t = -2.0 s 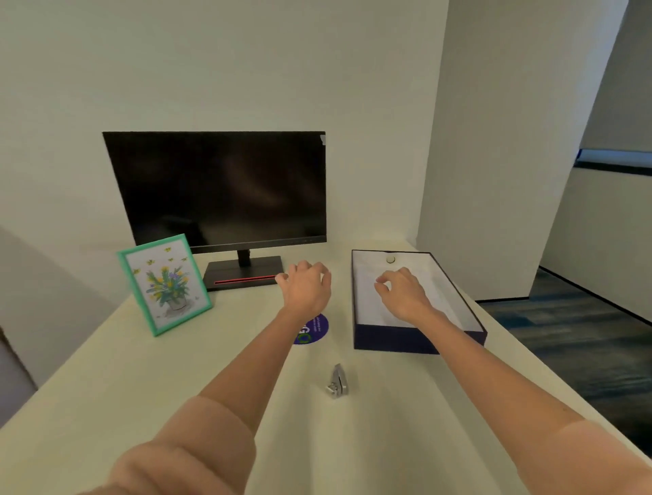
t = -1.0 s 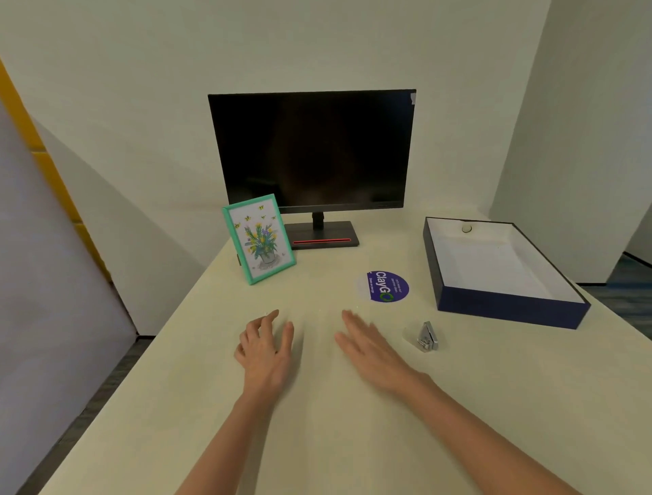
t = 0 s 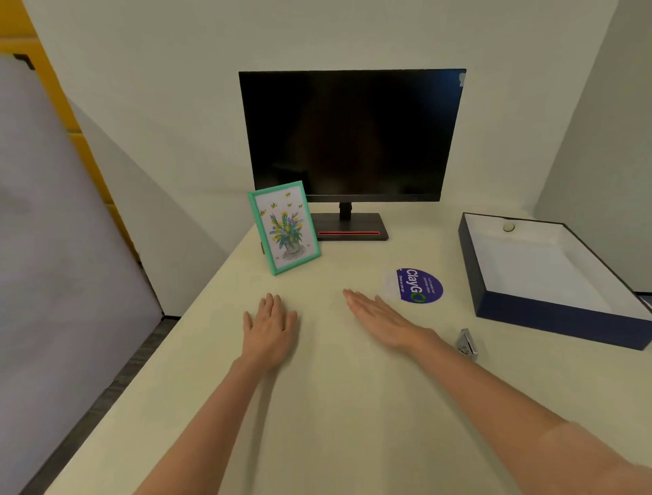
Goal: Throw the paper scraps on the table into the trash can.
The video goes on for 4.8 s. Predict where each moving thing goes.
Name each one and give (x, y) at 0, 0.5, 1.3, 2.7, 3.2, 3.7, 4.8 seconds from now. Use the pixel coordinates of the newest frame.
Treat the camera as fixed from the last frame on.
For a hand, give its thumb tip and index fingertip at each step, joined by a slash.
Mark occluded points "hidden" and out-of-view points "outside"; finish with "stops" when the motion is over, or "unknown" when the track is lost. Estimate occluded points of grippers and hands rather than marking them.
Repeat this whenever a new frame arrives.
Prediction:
tiny white paper scrap: hidden hidden hidden (350, 360) (350, 360) (353, 358) (389, 339)
left hand: (291, 311)/(274, 294) (349, 335)/(345, 311) (330, 380)/(320, 343) (320, 372)/(312, 339) (317, 372)/(312, 340) (315, 369)/(312, 343) (343, 350)/(340, 352)
right hand: (350, 302)/(343, 291) (396, 346)/(384, 323) (366, 361)/(377, 330) (355, 358)/(353, 346) (345, 363)/(348, 355) (350, 356)/(353, 356) (385, 340)/(384, 342)

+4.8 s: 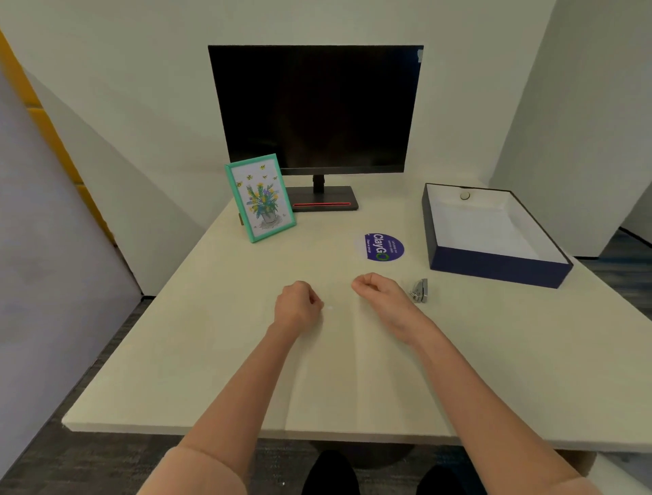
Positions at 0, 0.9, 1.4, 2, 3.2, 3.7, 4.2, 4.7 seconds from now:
tiny white paper scrap: (354, 285) outside hidden hidden hidden hidden hidden hidden
tiny white paper scrap: (327, 307) outside hidden hidden hidden hidden hidden hidden
left hand: (317, 300)/(314, 302) outside outside outside outside outside (629, 280)/(627, 294) (328, 286)/(332, 293)
right hand: (350, 285)/(350, 287) outside outside outside outside outside outside (399, 317)/(384, 311)

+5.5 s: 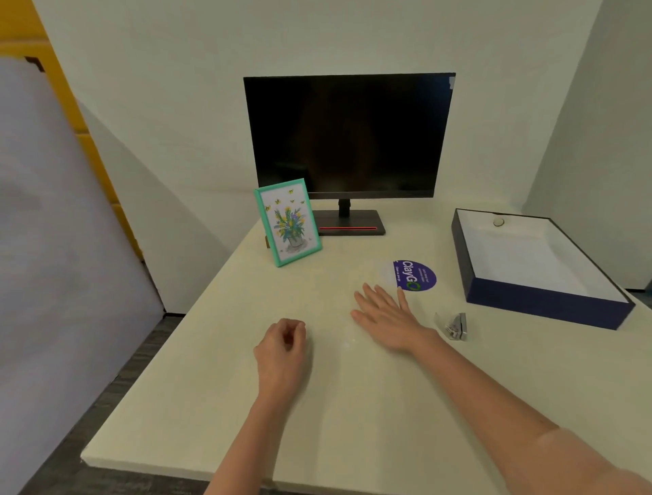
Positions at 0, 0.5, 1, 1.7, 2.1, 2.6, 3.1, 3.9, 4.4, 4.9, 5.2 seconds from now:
tiny white paper scrap: (348, 345) (348, 345) (348, 345) (343, 348) (344, 345) (371, 334) (384, 337) (376, 347) (375, 344) (382, 336) hidden
left hand: (300, 326)/(308, 331) (301, 325)/(308, 331) (301, 327)/(308, 334) (301, 326)/(306, 334) (313, 333)/(318, 330) (348, 357)/(348, 340) (356, 350)/(343, 323) (363, 364)/(357, 365) (349, 345)/(350, 347) (341, 332)/(337, 340) (402, 306)/(401, 313)
right hand: (355, 311)/(357, 290) (347, 348)/(337, 328) (361, 347)/(359, 327) (339, 344)/(343, 341) (345, 340)/(349, 342) (374, 333)/(374, 334) (384, 336)/(385, 337) (377, 346)/(378, 347) (376, 343)/(375, 344) (382, 335)/(382, 337) (434, 327)/(434, 331)

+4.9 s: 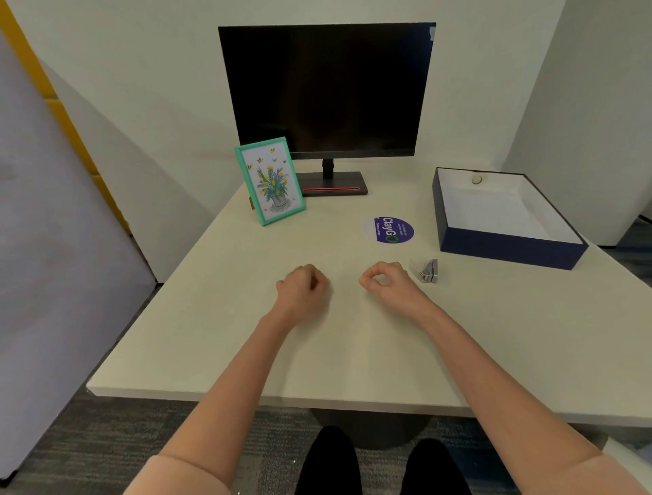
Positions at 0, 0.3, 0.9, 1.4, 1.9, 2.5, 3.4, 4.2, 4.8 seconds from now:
white swing lid of the trash can: hidden outside outside outside (650, 486) (650, 477) (633, 487) stops
left hand: (323, 278)/(320, 286) (377, 249)/(376, 256) outside outside (622, 486)/(621, 492) (606, 476)/(621, 486) outside (581, 212)/(577, 233) (289, 272)/(285, 267)
right hand: (360, 278)/(360, 280) (406, 267)/(405, 270) outside outside outside outside outside (638, 261)/(614, 259) (375, 311)/(383, 287)

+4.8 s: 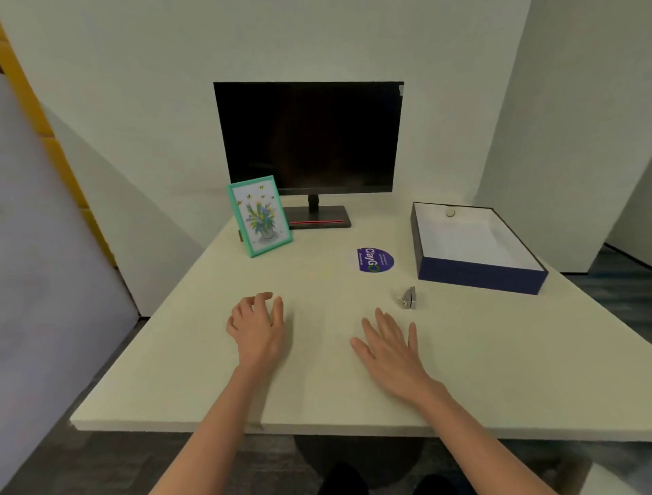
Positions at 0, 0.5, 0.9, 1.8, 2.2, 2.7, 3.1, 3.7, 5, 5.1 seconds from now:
left hand: (275, 301)/(272, 297) (270, 301)/(266, 296) (267, 301)/(265, 297) (269, 301)/(270, 299) (270, 302)/(269, 300) (269, 302)/(271, 301) (270, 302)/(271, 302) (270, 301)/(272, 304) (304, 318)/(313, 318) (294, 316)/(305, 313)
right hand: (356, 337)/(364, 314) (335, 307)/(345, 287) (319, 305)/(315, 288) (342, 342)/(352, 312) (312, 357)/(331, 322) (332, 328)/(336, 326) (321, 323)/(323, 312) (311, 325)/(315, 320) (330, 309)/(330, 311) (331, 310)/(331, 312)

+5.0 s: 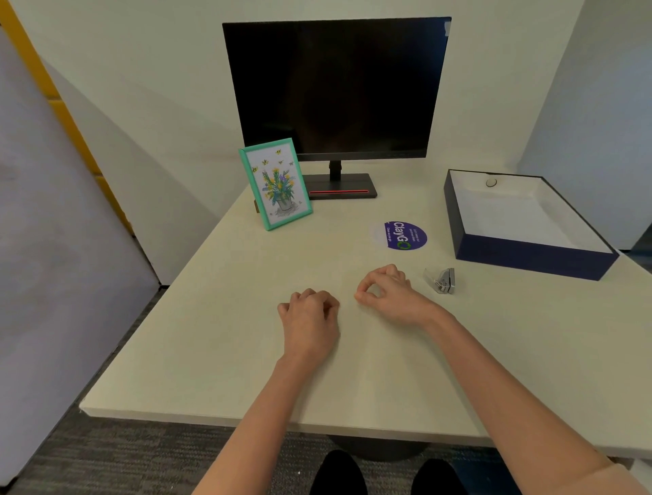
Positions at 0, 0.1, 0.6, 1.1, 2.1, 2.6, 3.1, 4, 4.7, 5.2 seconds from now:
tiny white paper scrap: hidden hidden hidden hidden (343, 301) (342, 301) (351, 306) (314, 279) (542, 283) hidden
left hand: (328, 301)/(338, 302) (317, 299)/(328, 296) (330, 300)/(338, 303) (321, 296)/(331, 293) (348, 302)/(343, 296) (349, 301)/(343, 296) (352, 300)/(346, 300) (314, 277)/(313, 284) (543, 282)/(546, 291) outside
right hand: (357, 293)/(357, 295) (359, 294)/(359, 296) (357, 294)/(357, 296) (357, 294)/(358, 294) (360, 291)/(361, 292) (357, 289)/(359, 290) (359, 289)/(362, 290) (357, 285)/(358, 287) (576, 287)/(568, 290) outside

